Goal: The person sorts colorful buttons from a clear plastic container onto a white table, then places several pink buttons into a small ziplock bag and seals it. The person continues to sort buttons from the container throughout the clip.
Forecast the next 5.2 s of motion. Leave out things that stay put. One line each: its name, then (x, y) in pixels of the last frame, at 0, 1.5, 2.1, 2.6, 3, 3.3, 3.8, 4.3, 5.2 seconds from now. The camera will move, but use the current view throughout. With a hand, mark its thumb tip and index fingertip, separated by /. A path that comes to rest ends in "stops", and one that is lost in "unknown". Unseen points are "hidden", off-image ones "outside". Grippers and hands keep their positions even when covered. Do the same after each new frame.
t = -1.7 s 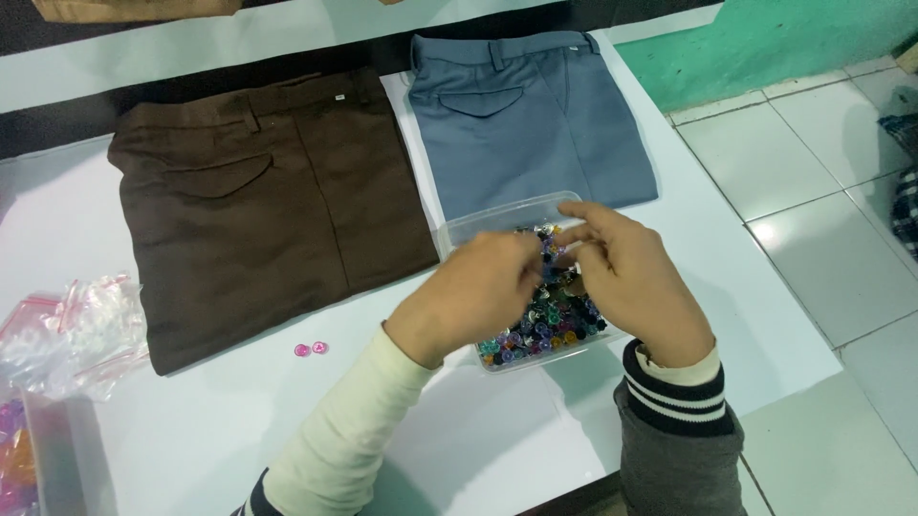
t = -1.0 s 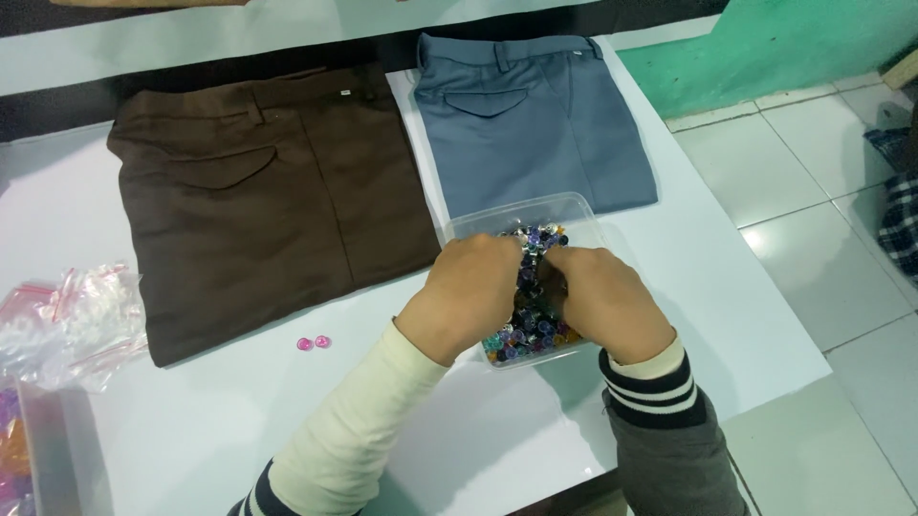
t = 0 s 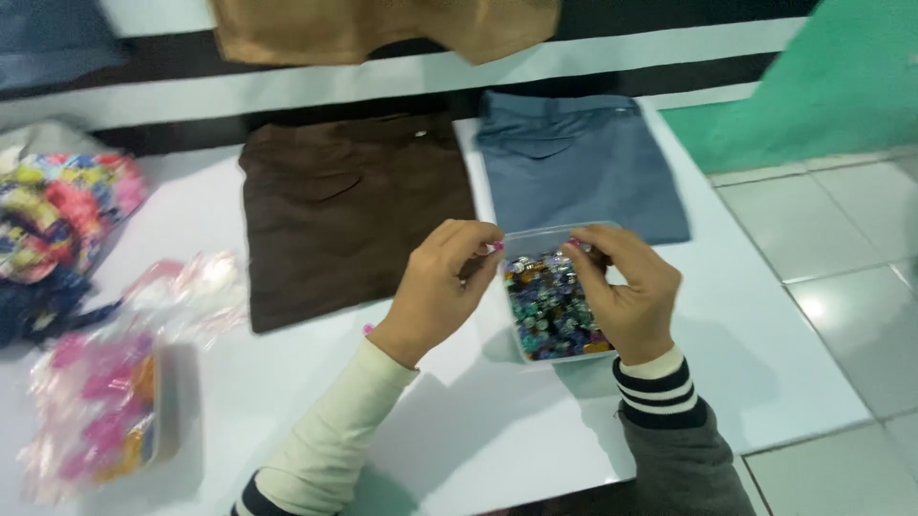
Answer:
pink button: (493, 247) (374, 346) stops
pink button: (575, 242) (388, 336) stops
left hand: (497, 253)/(502, 242) (344, 330)/(322, 365) (473, 350)/(459, 274) (534, 309)/(546, 276) (529, 281)/(535, 280) (553, 293)/(566, 280) (547, 297)/(571, 292) (521, 270)/(528, 272) (553, 297)/(563, 288)
right hand: (564, 245)/(569, 234) (402, 348)/(431, 379) (505, 300)/(520, 218) (591, 305)/(565, 267) (580, 271)/(570, 259) (589, 258)/(577, 246) (613, 254)/(592, 243) (595, 277)/(566, 256) (568, 288)/(553, 260)

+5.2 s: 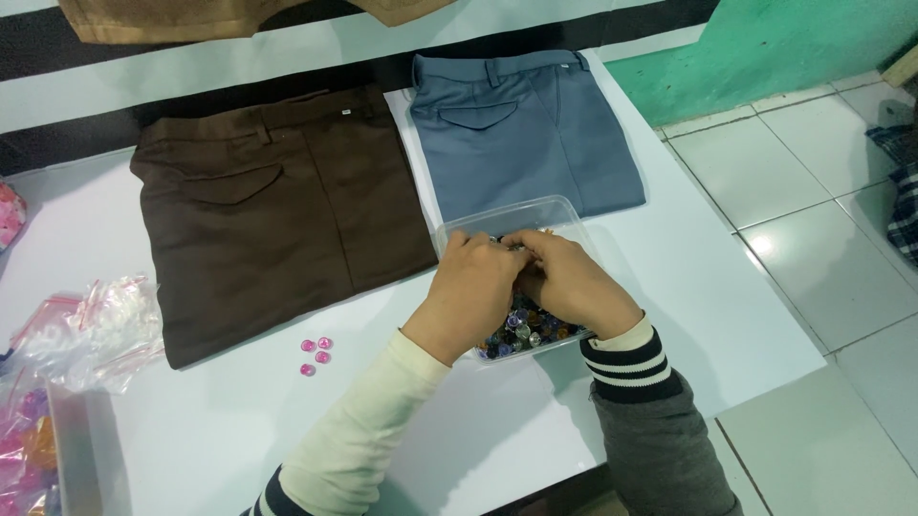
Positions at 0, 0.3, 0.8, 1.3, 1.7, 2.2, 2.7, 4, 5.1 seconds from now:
pink button: hidden hidden hidden hidden hidden (491, 245) (480, 231) (476, 231) hidden
left hand: (503, 284)/(513, 272) (505, 274)/(502, 278) (483, 266)/(481, 271) (497, 293)/(499, 296) (489, 246)/(488, 259) (488, 254)/(491, 257) (483, 237)/(489, 224) (479, 240)/(485, 224) (514, 335)/(514, 345)
right hand: (516, 275)/(498, 245) (519, 279)/(500, 246) (536, 259)/(516, 233) (594, 247)/(553, 206) (524, 297)/(496, 276) (565, 260)/(523, 213) (541, 272)/(522, 232) (513, 290)/(492, 287) (555, 254)/(516, 233)

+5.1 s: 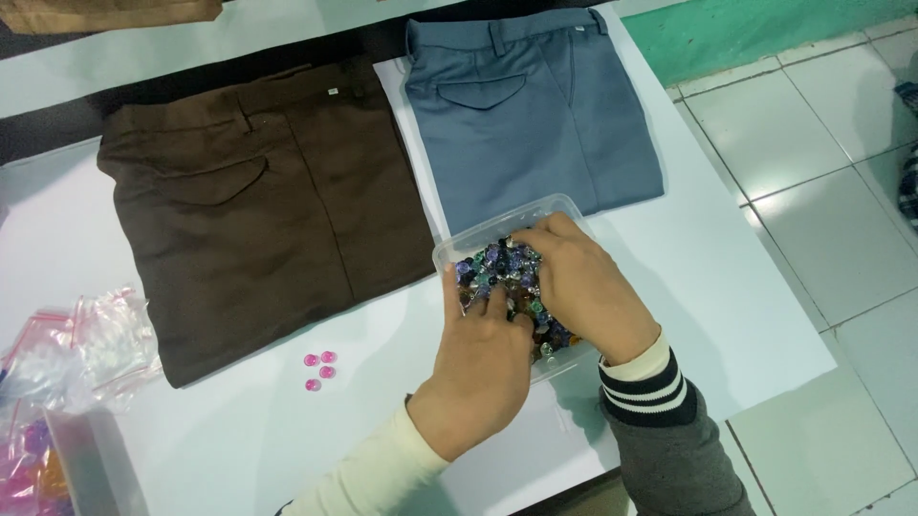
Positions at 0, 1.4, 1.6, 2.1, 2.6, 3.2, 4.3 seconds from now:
left hand: (509, 346)/(510, 353) (462, 291)/(458, 293) (473, 299)/(471, 293) (497, 323)/(499, 321) (491, 346)/(504, 354) (478, 331)/(492, 345) (474, 335)/(486, 316)
right hand: (553, 260)/(512, 235) (547, 283)/(504, 272) (549, 319)/(531, 325) (541, 292)/(505, 264) (575, 275)/(545, 267) (559, 301)/(555, 309) (565, 311)/(550, 292)

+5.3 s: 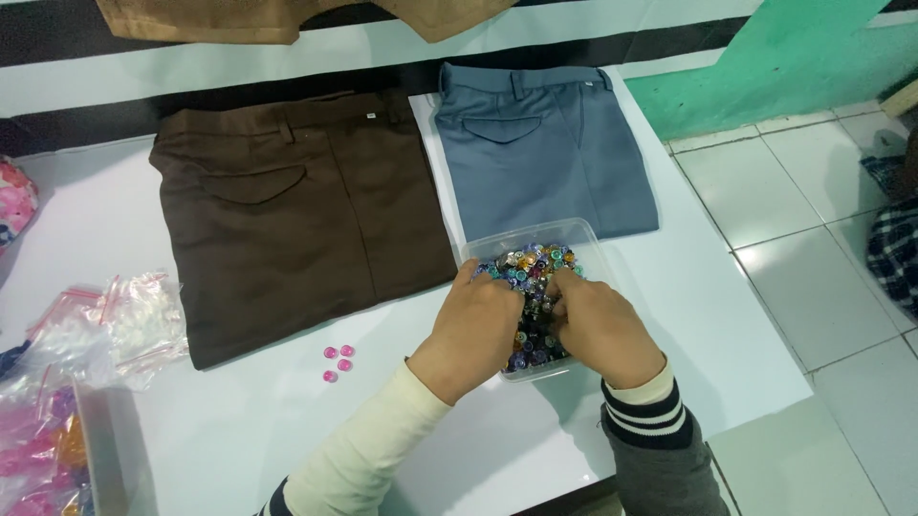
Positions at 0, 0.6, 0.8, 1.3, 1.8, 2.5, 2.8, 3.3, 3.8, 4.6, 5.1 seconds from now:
pink button: (344, 364) (344, 364) (344, 364) (344, 364) (344, 364) (344, 364) (344, 364) (344, 364) (344, 364) (334, 383) (336, 381)
pink button: hidden hidden hidden hidden (532, 278) (474, 338) (415, 365) (332, 402) stops
pink button: hidden hidden hidden (543, 303) (541, 277) hidden hidden hidden (340, 404) stops
left hand: (497, 328)/(506, 314) (504, 336)/(515, 325) (502, 337)/(514, 325) (524, 313)/(529, 307) (536, 288)/(546, 274) (480, 344)/(478, 331) (425, 399)/(420, 388) (331, 411)/(329, 398) (333, 412)/(331, 394) (316, 405)/(322, 379) (320, 404)/(328, 381)
right hand: (571, 316)/(555, 301) (568, 328)/(553, 313) (562, 329)/(546, 312) (553, 307)/(538, 273) (549, 280)/(539, 264) (562, 260)/(552, 255) (398, 407)/(389, 412) (343, 413)/(341, 407) (346, 411)/(341, 408) (362, 395)/(340, 378) (363, 394)/(342, 368)

